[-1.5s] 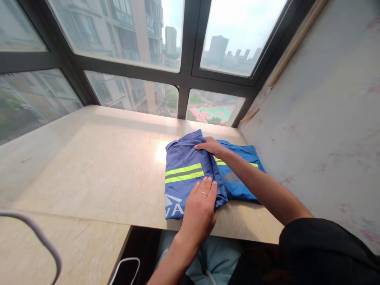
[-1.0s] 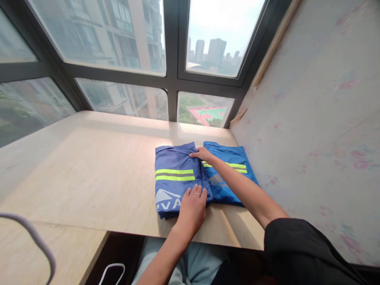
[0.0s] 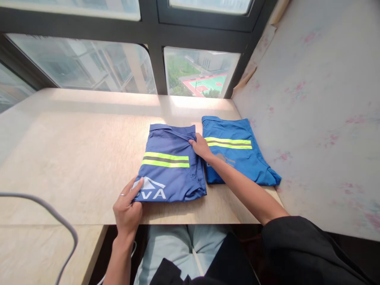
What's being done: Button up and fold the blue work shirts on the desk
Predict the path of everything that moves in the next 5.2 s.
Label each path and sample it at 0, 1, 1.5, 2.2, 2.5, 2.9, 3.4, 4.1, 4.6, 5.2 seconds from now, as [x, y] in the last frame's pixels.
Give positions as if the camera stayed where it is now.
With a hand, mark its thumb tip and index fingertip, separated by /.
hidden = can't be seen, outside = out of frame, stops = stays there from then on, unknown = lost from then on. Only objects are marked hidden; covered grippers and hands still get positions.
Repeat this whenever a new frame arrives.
purple-blue work shirt with reflective stripes: [172, 164] [172, 171] [172, 170] [175, 170] [177, 170] [176, 169] [178, 169] [174, 171] [170, 174] [172, 177]
left hand: [137, 200]/[144, 181] [152, 183]/[149, 183] [146, 185]/[146, 191] [156, 190]/[150, 192] [151, 185]/[149, 198] [152, 169]/[155, 170] [160, 178]/[156, 176] [163, 183]/[162, 178] [156, 186]/[149, 183] [152, 206]/[150, 201]
right hand: [190, 140]/[191, 140] [146, 152]/[145, 144] [151, 147]/[153, 136] [155, 147]/[158, 134] [163, 153]/[162, 139] [177, 143]/[186, 133] [178, 145]/[184, 135] [173, 176]/[174, 157] [184, 206]/[180, 184] [218, 217]/[208, 218]

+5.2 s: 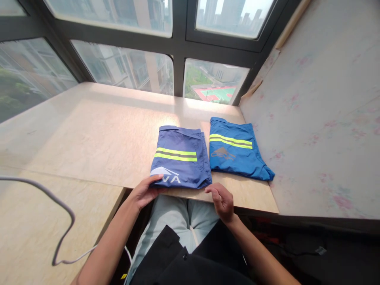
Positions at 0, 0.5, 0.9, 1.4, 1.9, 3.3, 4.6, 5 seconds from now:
purple-blue work shirt with reflective stripes: [181, 158] [182, 155] [175, 170] [169, 161] [174, 159] [231, 148] [236, 149] [236, 149]
left hand: [163, 177]/[162, 174] [169, 167]/[168, 163] [159, 193]/[157, 190] [149, 176]/[150, 172] [163, 168]/[160, 164] [226, 151]/[227, 140] [195, 164]/[201, 162] [175, 161]/[180, 160]
right hand: [216, 189]/[207, 191] [211, 178]/[189, 178] [204, 164]/[198, 167] [183, 140]/[182, 143] [183, 138]/[183, 135] [231, 124]/[234, 117] [234, 143]/[228, 142] [188, 156]/[185, 157]

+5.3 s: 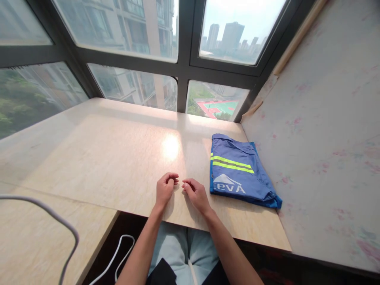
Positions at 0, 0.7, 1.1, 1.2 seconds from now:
right hand: [185, 184]/[182, 183] [182, 190]/[177, 188] stops

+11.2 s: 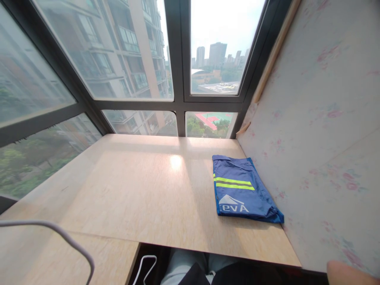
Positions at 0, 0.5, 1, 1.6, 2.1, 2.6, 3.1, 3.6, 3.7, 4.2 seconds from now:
purple-blue work shirt with reflective stripes: [240, 188] [240, 188] [240, 188] [238, 185] [229, 184] [194, 188] stops
bright blue work shirt with reflective stripes: [280, 218] [280, 218] hidden hidden [252, 178] [216, 184] [212, 182] [231, 189] stops

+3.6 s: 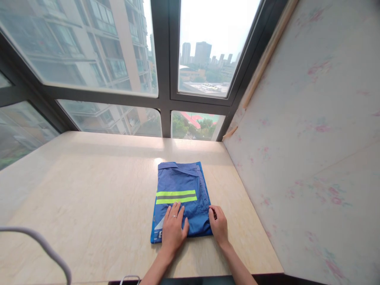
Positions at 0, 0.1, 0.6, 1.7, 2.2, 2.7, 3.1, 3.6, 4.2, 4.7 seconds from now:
purple-blue work shirt with reflective stripes: [181, 199] [181, 199] [182, 200] [202, 194] [190, 194] [148, 199] [156, 203] [166, 221] [174, 216] [183, 214]
left hand: [185, 218]/[185, 207] [185, 218]/[185, 207] [184, 217]/[185, 207] [200, 198]/[209, 200] [176, 196]/[175, 195] [119, 216]/[115, 217] [147, 207]/[144, 206] [196, 240]/[198, 228] [162, 256]/[173, 231] [143, 209]/[149, 200]
right hand: [211, 208]/[208, 208] [211, 209]/[208, 208] [212, 211]/[208, 209] [218, 201]/[212, 196] [210, 215]/[204, 202] [225, 214]/[221, 206] [212, 211]/[209, 202] [194, 218]/[191, 216] [210, 214]/[207, 206] [218, 244]/[219, 245]

